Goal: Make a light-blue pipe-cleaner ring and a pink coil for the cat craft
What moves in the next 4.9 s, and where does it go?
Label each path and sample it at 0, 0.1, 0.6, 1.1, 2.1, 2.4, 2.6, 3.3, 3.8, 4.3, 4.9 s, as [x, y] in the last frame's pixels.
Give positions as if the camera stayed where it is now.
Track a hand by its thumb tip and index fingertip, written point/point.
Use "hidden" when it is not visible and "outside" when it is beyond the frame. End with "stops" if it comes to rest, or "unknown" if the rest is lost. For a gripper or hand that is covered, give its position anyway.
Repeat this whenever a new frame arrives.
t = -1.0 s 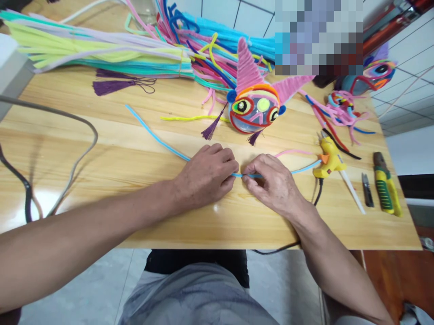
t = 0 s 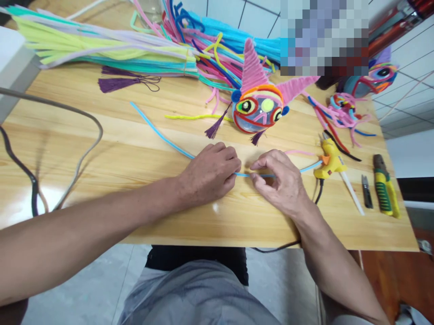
light-blue pipe cleaner: [220, 171] [220, 171] [220, 171] [220, 170] [234, 173] [234, 173] [234, 173] [233, 173] stops
right hand: [253, 173]/[252, 173] [254, 175]/[251, 175] [250, 175]/[248, 178] [249, 174]/[247, 178] [250, 174]/[244, 174] [248, 174]/[243, 174] [248, 174]/[243, 173] [249, 175]/[243, 175] [251, 171]/[240, 159] [250, 172]/[238, 173] [251, 172]/[238, 171]

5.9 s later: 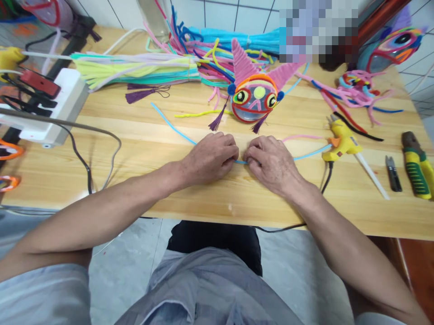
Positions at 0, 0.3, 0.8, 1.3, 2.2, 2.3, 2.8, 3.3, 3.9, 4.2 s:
right hand: [252, 156]/[245, 160] [259, 150]/[259, 149] [251, 159]/[245, 163] [254, 155]/[248, 158] [257, 153]/[255, 154] [258, 152]/[255, 153] [271, 144]/[263, 145] [262, 148]/[259, 149] [262, 150]/[263, 148] [269, 146]/[266, 146]

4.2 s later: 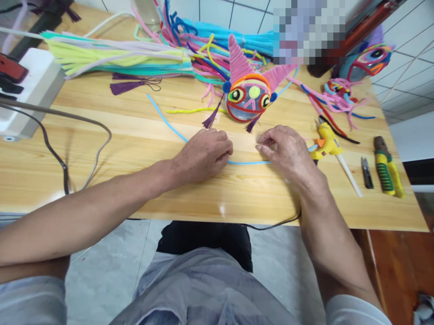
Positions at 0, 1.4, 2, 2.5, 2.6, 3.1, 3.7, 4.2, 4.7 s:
left hand: [224, 153]/[227, 156] [226, 153]/[226, 157] [228, 149]/[229, 154] [230, 148]/[229, 154] stops
right hand: [261, 146]/[259, 146] [262, 146]/[258, 146] [280, 133]/[272, 131] unknown

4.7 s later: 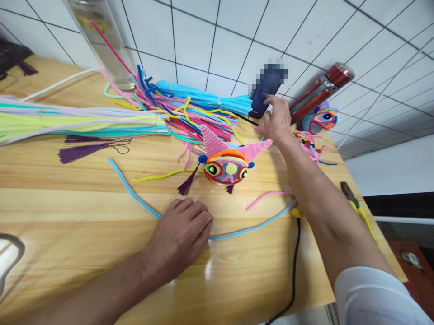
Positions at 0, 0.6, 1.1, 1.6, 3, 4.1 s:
right hand: [268, 114]/[261, 103] [266, 117]/[260, 113] [262, 116]/[263, 114] unknown

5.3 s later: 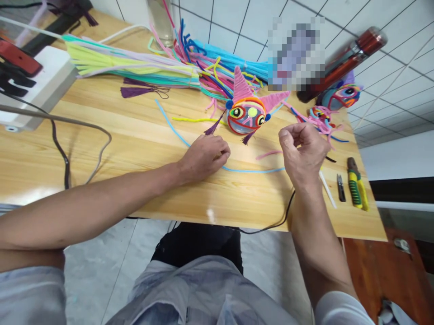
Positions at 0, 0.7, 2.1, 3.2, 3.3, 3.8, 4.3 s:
left hand: [225, 154]/[224, 159] [224, 147]/[223, 151] [225, 155]/[224, 158] [220, 164]/[220, 167] stops
right hand: [282, 131]/[282, 137] [254, 162]/[252, 165] [240, 169]/[236, 169] [235, 169]/[235, 172] stops

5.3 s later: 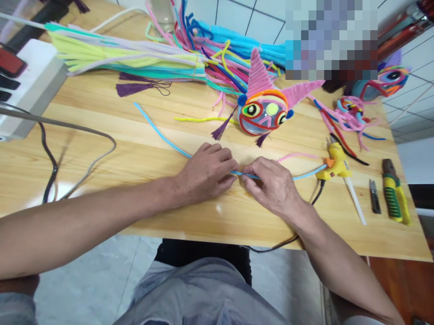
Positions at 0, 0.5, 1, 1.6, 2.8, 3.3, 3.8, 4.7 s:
light-blue pipe cleaner: [222, 171] [221, 171] [221, 171] [225, 163] [226, 167] [222, 164] [218, 158] [213, 157]
left hand: [233, 173]/[231, 172] [233, 171]/[231, 172] [234, 172]/[233, 170] [233, 164]/[232, 166] [235, 168]/[231, 169] [231, 167]/[231, 164] [226, 161]/[224, 158] [219, 155]/[218, 159]
right hand: [246, 175]/[244, 177] [244, 176]/[244, 177] [246, 175]/[244, 177] [249, 169]/[248, 174] [248, 171]/[247, 175] [249, 170]/[248, 172] [254, 169]/[252, 171] [257, 168]/[254, 170]

